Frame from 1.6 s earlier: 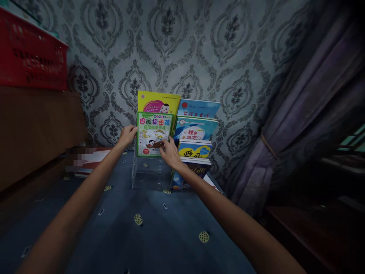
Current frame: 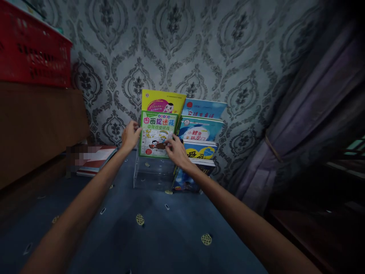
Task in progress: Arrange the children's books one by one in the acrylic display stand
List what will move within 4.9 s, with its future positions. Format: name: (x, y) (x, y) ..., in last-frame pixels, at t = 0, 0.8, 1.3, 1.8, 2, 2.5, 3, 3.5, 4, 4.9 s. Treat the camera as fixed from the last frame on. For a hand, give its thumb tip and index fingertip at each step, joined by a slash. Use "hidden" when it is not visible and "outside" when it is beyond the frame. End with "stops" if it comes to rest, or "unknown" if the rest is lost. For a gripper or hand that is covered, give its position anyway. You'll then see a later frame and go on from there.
orange-red picture puzzle book: (94, 156) (94, 156) (94, 156) (95, 157) (96, 158) (95, 160) (95, 167) (118, 228) (131, 229) (159, 227)
left hand: (140, 128)/(139, 125) (137, 137)/(137, 128) (102, 173)/(103, 171) (104, 163)/(100, 161) (105, 164)/(98, 158) (95, 171)/(97, 168) (93, 180)/(97, 175) (136, 204)/(139, 193) (107, 200)/(106, 195) (143, 204)/(146, 202)
right hand: (166, 147)/(163, 143) (159, 162)/(152, 160) (142, 215)/(134, 218) (141, 215)/(136, 216) (141, 214)/(136, 216) (141, 214)/(135, 217) (140, 215)/(135, 217) (145, 203)/(139, 199) (150, 208)/(148, 196) (169, 203)/(168, 192)

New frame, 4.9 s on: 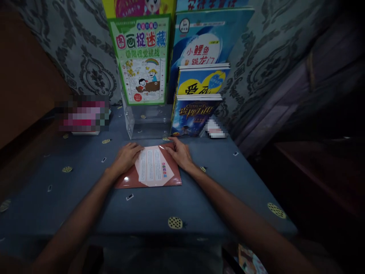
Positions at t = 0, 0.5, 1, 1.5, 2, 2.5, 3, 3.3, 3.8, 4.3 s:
orange-red picture puzzle book: (149, 166) (148, 167) (149, 167) (148, 167) (149, 167) (151, 167) (151, 167) (151, 167) (142, 171) (137, 167)
left hand: (141, 151)/(144, 150) (138, 151)/(142, 152) (138, 152)/(142, 150) (123, 153)/(129, 154) (126, 152)/(130, 153) (155, 174)/(158, 162) (157, 176)/(159, 163) (158, 185)/(160, 163) (154, 174)/(157, 164) (149, 172)/(154, 168)
right hand: (167, 148)/(166, 139) (143, 163)/(139, 155) (160, 159)/(161, 147) (163, 157)/(161, 147) (162, 157)/(161, 147) (162, 157)/(161, 148) (163, 158)/(160, 149) (160, 162)/(159, 151) (165, 177)/(166, 168) (153, 193)/(152, 193)

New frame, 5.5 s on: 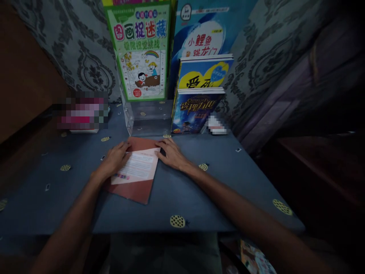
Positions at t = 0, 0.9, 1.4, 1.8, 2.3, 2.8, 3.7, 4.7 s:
orange-red picture puzzle book: (136, 167) (114, 167) (118, 165) (117, 166) (117, 166) (114, 166) (116, 170) (123, 163)
left hand: (129, 152)/(131, 145) (147, 171)/(145, 162) (146, 167)/(146, 164) (143, 165)/(147, 166) (143, 166)/(147, 166) (142, 168)/(146, 165) (103, 165)/(101, 162) (136, 192)/(138, 178)
right hand: (155, 151)/(153, 145) (152, 157)/(145, 158) (153, 156)/(145, 156) (153, 156)/(145, 155) (153, 156)/(144, 156) (149, 167)/(143, 168) (148, 153)/(145, 155) (149, 145)/(141, 143)

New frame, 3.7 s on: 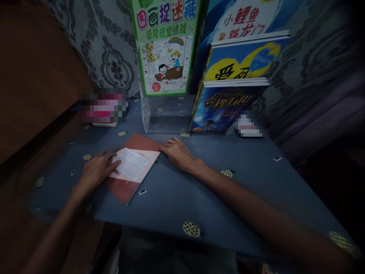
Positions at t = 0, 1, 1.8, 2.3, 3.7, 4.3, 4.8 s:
orange-red picture puzzle book: (131, 165) (137, 159) (140, 159) (139, 159) (140, 160) (138, 171) (138, 170)
left hand: (119, 159)/(117, 155) (149, 191)/(151, 176) (147, 184)/(152, 180) (145, 183)/(152, 182) (131, 173)/(133, 166) (144, 184)/(142, 183) (151, 178)/(155, 166)
right hand: (163, 151)/(160, 152) (165, 143)/(157, 140) (164, 182)/(149, 175) (162, 182)/(150, 175) (155, 191)/(156, 192) (162, 179)/(160, 178) (165, 176)/(160, 176)

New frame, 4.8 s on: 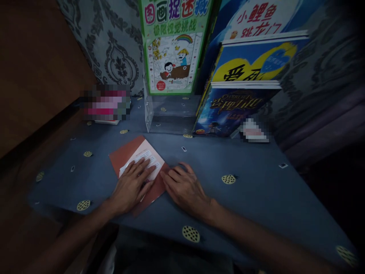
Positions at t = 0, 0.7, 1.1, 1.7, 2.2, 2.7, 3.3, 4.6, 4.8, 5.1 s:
orange-red picture puzzle book: (139, 170) (137, 155) (139, 155) (138, 156) (139, 157) (138, 156) (145, 156) (163, 129) stops
left hand: (151, 179)/(156, 167) (156, 149)/(165, 149) (156, 149)/(165, 149) (128, 168)/(139, 160) (123, 164)/(143, 161) (124, 166)/(142, 160) (131, 161)/(136, 161) (144, 129)/(152, 130) (153, 136)/(153, 132) (153, 136)/(153, 132)
right hand: (165, 178)/(161, 177) (167, 165)/(160, 163) (152, 196)/(144, 194) (173, 161)/(167, 158) (173, 161)/(166, 158) (172, 161)/(165, 158) (184, 151)/(171, 154) (179, 144)/(175, 142) stops

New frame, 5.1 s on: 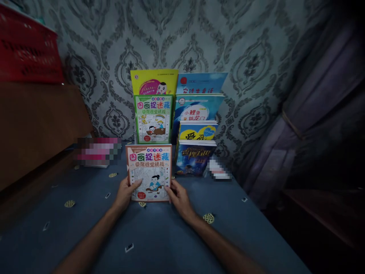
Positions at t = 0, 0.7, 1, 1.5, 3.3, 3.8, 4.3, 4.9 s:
orange-red picture puzzle book: (150, 174) (150, 174) (150, 176) (148, 175) (150, 99) (153, 110) (152, 118) (153, 121)
left hand: (142, 179)/(142, 175) (134, 175)/(135, 173) (132, 176)/(133, 178) (132, 178)/(132, 177) (132, 109)/(132, 107) (136, 117)/(137, 113) (137, 121)/(137, 120) (138, 119)/(136, 118)
right hand: (164, 186)/(161, 186) (164, 186)/(161, 183) (167, 180)/(165, 178) (167, 185)/(165, 180) (170, 110)/(167, 106) unknown

